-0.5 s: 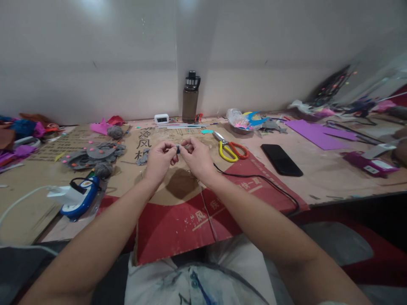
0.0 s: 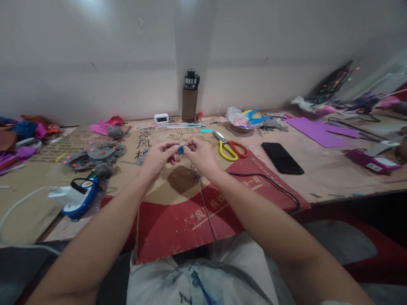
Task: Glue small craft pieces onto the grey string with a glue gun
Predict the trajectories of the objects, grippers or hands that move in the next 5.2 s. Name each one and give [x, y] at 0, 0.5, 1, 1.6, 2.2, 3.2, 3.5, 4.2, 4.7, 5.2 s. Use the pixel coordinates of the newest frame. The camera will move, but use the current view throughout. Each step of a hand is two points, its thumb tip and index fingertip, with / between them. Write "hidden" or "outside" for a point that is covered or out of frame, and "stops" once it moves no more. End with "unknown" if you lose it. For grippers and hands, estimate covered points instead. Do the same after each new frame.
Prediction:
small blue craft piece: [181, 150] [177, 149] [177, 149] [180, 151] [179, 154] [146, 136] [130, 135] [145, 138] [149, 139] [160, 140]
blue glue gun: hidden hidden hidden hidden hidden [183, 151] [183, 151] [183, 151] [193, 151] [194, 148]
grey string: [199, 181] [201, 191] [201, 191] [198, 179] [198, 179] [194, 176] [198, 171] [199, 173] [197, 171] [197, 168]
left hand: [180, 147]/[181, 148] [177, 147]/[176, 149] [177, 147]/[176, 149] [180, 148]/[179, 150] [182, 152]/[180, 153] [143, 133]/[144, 136] [130, 135]/[129, 135] [143, 136]/[143, 138] [148, 136]/[148, 138] [158, 138]/[158, 139]
right hand: [185, 148]/[185, 150] [181, 151]/[181, 150] [181, 149]/[184, 154] [182, 148]/[184, 150] [183, 153]/[184, 154] [180, 149]/[180, 154] [182, 148]/[182, 153] [187, 148]/[184, 151] [198, 147]/[202, 150] [195, 155]/[198, 153]

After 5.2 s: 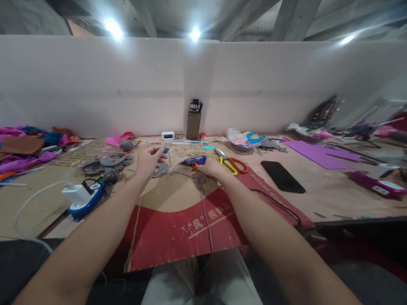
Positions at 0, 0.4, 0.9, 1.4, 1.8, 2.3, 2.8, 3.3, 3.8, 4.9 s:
small blue craft piece: [166, 151] [164, 149] [163, 147] [165, 147] [166, 148] [166, 147] [166, 147] [166, 147] [165, 146] [181, 154]
blue glue gun: [196, 162] [198, 142] [190, 148] [189, 149] [189, 149] [190, 149] [189, 149] [189, 149] [194, 145] hidden
left hand: [164, 149]/[164, 150] [162, 147]/[162, 149] [162, 145]/[161, 147] [164, 146]/[164, 147] [165, 146]/[164, 147] [165, 145]/[164, 147] [165, 145]/[165, 147] [165, 146]/[165, 147] [163, 145]/[162, 146] [178, 153]/[179, 154]
right hand: [197, 167]/[200, 167] [195, 157]/[191, 149] [185, 159]/[185, 156] [184, 160]/[184, 156] [184, 160]/[184, 155] [185, 159]/[184, 152] [185, 160]/[184, 154] [184, 160]/[184, 154] [189, 157]/[191, 151] [184, 155]/[186, 156]

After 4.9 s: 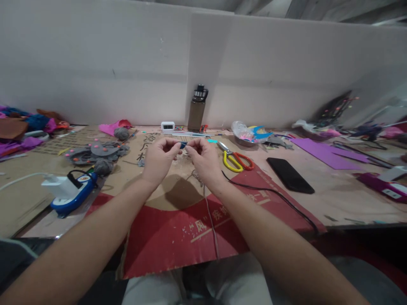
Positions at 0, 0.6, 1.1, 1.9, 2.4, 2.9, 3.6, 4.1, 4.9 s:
small blue craft piece: [183, 146] [183, 148] [184, 149] [188, 152] [185, 153] [187, 156] [170, 142] [162, 136] [165, 137]
grey string: [199, 178] [199, 179] [199, 179] [201, 181] [199, 180] [200, 182] [203, 201] [196, 184] [189, 183]
left hand: [180, 144]/[181, 145] [182, 146]/[181, 148] [184, 147]/[183, 149] [188, 153]/[190, 151] [185, 151]/[185, 154] [187, 155]/[189, 155] [169, 138]/[168, 141] [160, 133]/[158, 135] [163, 135]/[160, 137]
right hand: [187, 146]/[189, 148] [188, 146]/[190, 150] [190, 147]/[191, 151] [191, 149]/[191, 153] [189, 151]/[189, 152] [190, 153]/[190, 155] [175, 166]/[169, 170] [182, 156]/[184, 167] [206, 162]/[206, 155]

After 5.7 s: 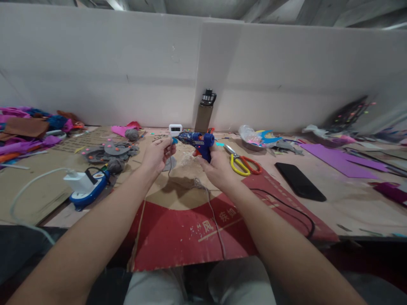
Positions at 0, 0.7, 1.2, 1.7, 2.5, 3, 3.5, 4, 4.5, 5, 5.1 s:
small blue craft piece: [175, 141] [176, 141] [176, 141] [173, 139] [191, 148] [194, 150] [192, 150] [194, 150] [194, 152] [197, 152] [197, 152]
grey string: [198, 183] [198, 183] [198, 183] [198, 182] [200, 183] [203, 182] [204, 183] [204, 183] [205, 183] [207, 182] [208, 182]
left hand: [173, 139]/[170, 141] [175, 138]/[171, 141] [175, 138]/[171, 141] [173, 138]/[171, 137] [187, 148]/[190, 147] [195, 153]/[196, 149] [193, 148]/[191, 150] [194, 147]/[193, 149] [194, 149]/[193, 150] [193, 148]/[193, 150] [190, 145]/[195, 149]

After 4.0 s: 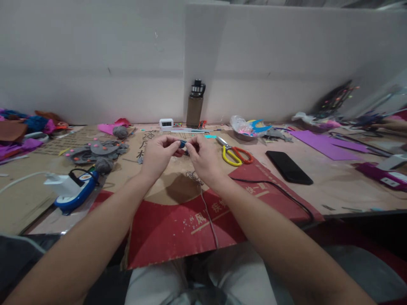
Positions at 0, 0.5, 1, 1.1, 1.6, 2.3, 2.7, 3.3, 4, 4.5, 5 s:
small blue craft piece: [182, 145] [183, 147] [186, 146] [187, 146] [186, 151] [187, 150] [186, 150] [161, 132] [148, 122] [162, 130] [164, 134]
blue glue gun: hidden hidden hidden hidden hidden hidden hidden [206, 152] [198, 154] [197, 153] [206, 127]
grey string: [195, 177] [196, 177] [198, 176] [199, 176] [199, 178] [199, 175] [199, 175] [182, 188] [187, 184] [187, 184] [187, 181]
left hand: [182, 141]/[182, 144] [183, 144]/[182, 145] [181, 142]/[182, 145] [179, 140]/[184, 144] [187, 150]/[188, 150] [186, 148]/[186, 152] [185, 148]/[185, 150] [159, 133]/[160, 136] [146, 123]/[147, 123] [160, 131]/[161, 134] [162, 134]/[163, 138]
right hand: [187, 143]/[189, 148] [188, 143]/[190, 149] [190, 143]/[190, 147] [191, 143]/[191, 147] [189, 149]/[189, 152] [190, 145]/[191, 150] [189, 146]/[190, 150] [175, 161]/[177, 171] [200, 156]/[205, 156] [201, 158]/[204, 159] [201, 142]/[199, 135]

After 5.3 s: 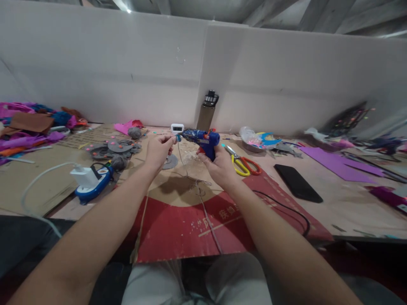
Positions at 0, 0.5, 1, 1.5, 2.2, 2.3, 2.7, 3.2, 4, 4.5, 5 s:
small blue craft piece: [179, 138] [180, 138] [180, 138] [179, 138] [179, 137] [178, 137] [185, 140] [195, 146] [196, 151] [196, 152] [200, 153]
blue glue gun: [205, 141] [204, 142] [204, 141] [203, 142] [208, 139] [211, 138] [208, 158] hidden hidden hidden hidden
grey string: [196, 186] [196, 187] [196, 186] [197, 186] [197, 186] [197, 186] [196, 186] [201, 182] [206, 181] stops
left hand: [176, 138]/[176, 142] [177, 138]/[178, 142] [178, 138]/[178, 142] [178, 138]/[177, 141] [176, 136]/[176, 140] [176, 136]/[176, 140] [182, 140]/[183, 142] [192, 147]/[193, 146] [195, 148]/[197, 149] [196, 149]/[196, 151] [200, 152]/[200, 154]
right hand: [201, 153]/[201, 148] [200, 154]/[200, 141] [201, 154]/[201, 142] [200, 155]/[200, 144] [202, 152]/[203, 144] [204, 151]/[206, 146] [212, 152]/[218, 155] [198, 149]/[202, 147] [201, 146]/[201, 153] stops

